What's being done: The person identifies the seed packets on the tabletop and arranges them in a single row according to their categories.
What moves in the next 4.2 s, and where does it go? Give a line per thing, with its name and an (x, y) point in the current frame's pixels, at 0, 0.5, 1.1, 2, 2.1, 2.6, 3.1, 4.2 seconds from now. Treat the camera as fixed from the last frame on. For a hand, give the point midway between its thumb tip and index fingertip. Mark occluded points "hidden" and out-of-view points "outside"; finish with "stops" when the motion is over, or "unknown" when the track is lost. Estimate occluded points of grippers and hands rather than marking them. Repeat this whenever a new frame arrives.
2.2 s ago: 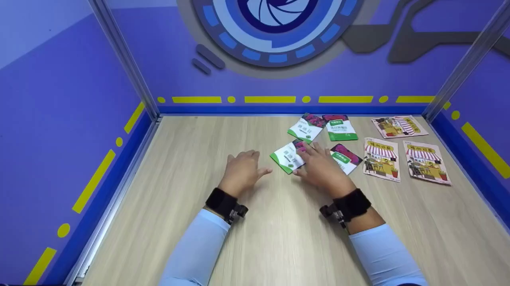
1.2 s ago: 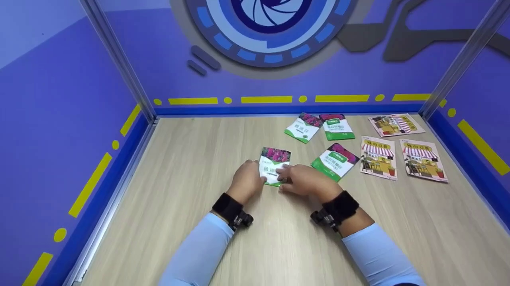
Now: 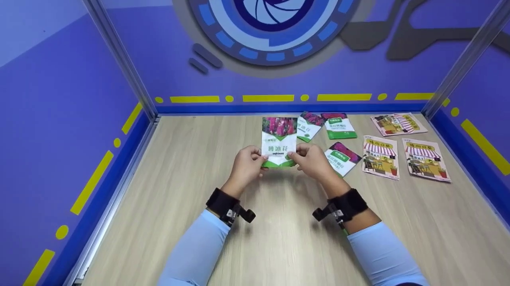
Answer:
white and green lupine seed packet: (279, 142) (279, 138) (280, 133) (280, 133) (281, 133) (280, 133) (277, 134) (240, 156)
left hand: (268, 160) (268, 155) (268, 152) (268, 152) (269, 152) (269, 152) (265, 152) (229, 163)
right hand: (292, 158) (294, 153) (295, 149) (296, 149) (297, 150) (297, 149) (296, 147) (326, 160)

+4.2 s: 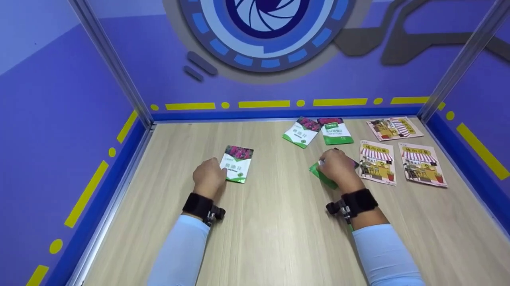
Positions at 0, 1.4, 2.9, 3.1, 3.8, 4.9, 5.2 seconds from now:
white and green lupine seed packet: (236, 164) (199, 156) (181, 159) stops
left hand: (225, 171) (209, 167) (219, 166) (227, 166) (257, 177) (258, 172) (264, 163)

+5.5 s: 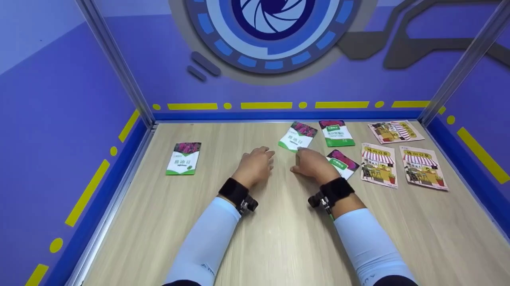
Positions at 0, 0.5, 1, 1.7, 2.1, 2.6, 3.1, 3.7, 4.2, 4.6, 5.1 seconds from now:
white and green lupine seed packet: (297, 137) (272, 152) (257, 159) (251, 161) (232, 160) (217, 159) (213, 158) stops
left hand: (275, 162) (269, 170) (262, 171) (255, 173) (237, 169) (222, 168) (219, 167) (221, 166) (247, 166) (270, 174) (284, 179)
right hand: (297, 169) (282, 180) (273, 189) (270, 190) (271, 190) (271, 190) (271, 190) (271, 190) (287, 179) (316, 164) (336, 174)

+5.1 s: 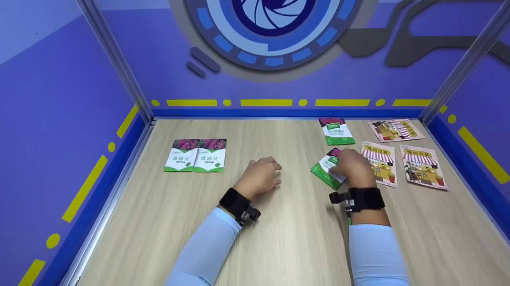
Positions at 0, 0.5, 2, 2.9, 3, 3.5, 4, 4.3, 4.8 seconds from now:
green seed packet with magenta blooms: (332, 168) (315, 166) (262, 163) (245, 157) (244, 156) (239, 155) stops
left hand: (283, 177) (288, 179) (263, 175) (252, 169) (251, 169) (247, 167) (257, 166) (270, 169) (276, 175)
right hand: (335, 172) (317, 171) (278, 182) (277, 181) (277, 181) (277, 180) (290, 170) (308, 163) (310, 163)

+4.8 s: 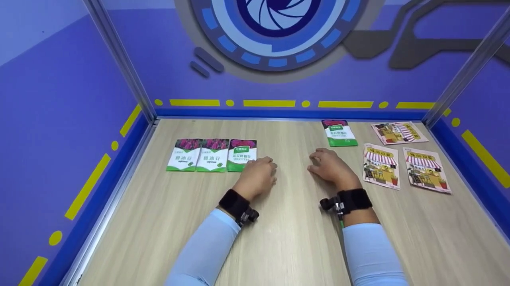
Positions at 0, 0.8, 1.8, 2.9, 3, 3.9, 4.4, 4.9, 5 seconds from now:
green seed packet with magenta blooms: (339, 133) (339, 133) (319, 157) (285, 159) (286, 159) (271, 156) stops
left hand: (279, 176) (287, 180) (290, 181) (282, 185) (281, 184) (274, 180) stops
right hand: (312, 165) (325, 158) (320, 167) (293, 172) (293, 174) (285, 177) (284, 177) (300, 169) (306, 167)

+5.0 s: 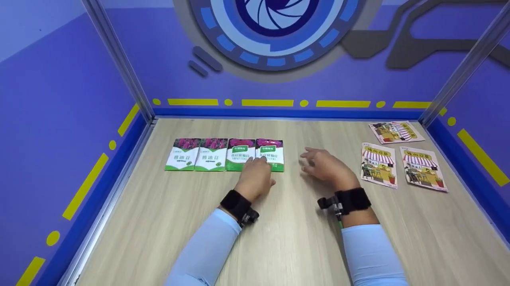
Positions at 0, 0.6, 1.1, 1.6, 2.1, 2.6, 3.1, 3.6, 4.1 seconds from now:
pink seed packet with striped awning: (379, 165) (379, 165) (378, 163) (353, 157) (314, 156) (302, 155) stops
left hand: (275, 179) (288, 182) (292, 181) stops
right hand: (304, 166) (350, 158) (375, 171) (349, 167) (314, 166) (303, 165) (300, 165) (301, 166) (327, 157)

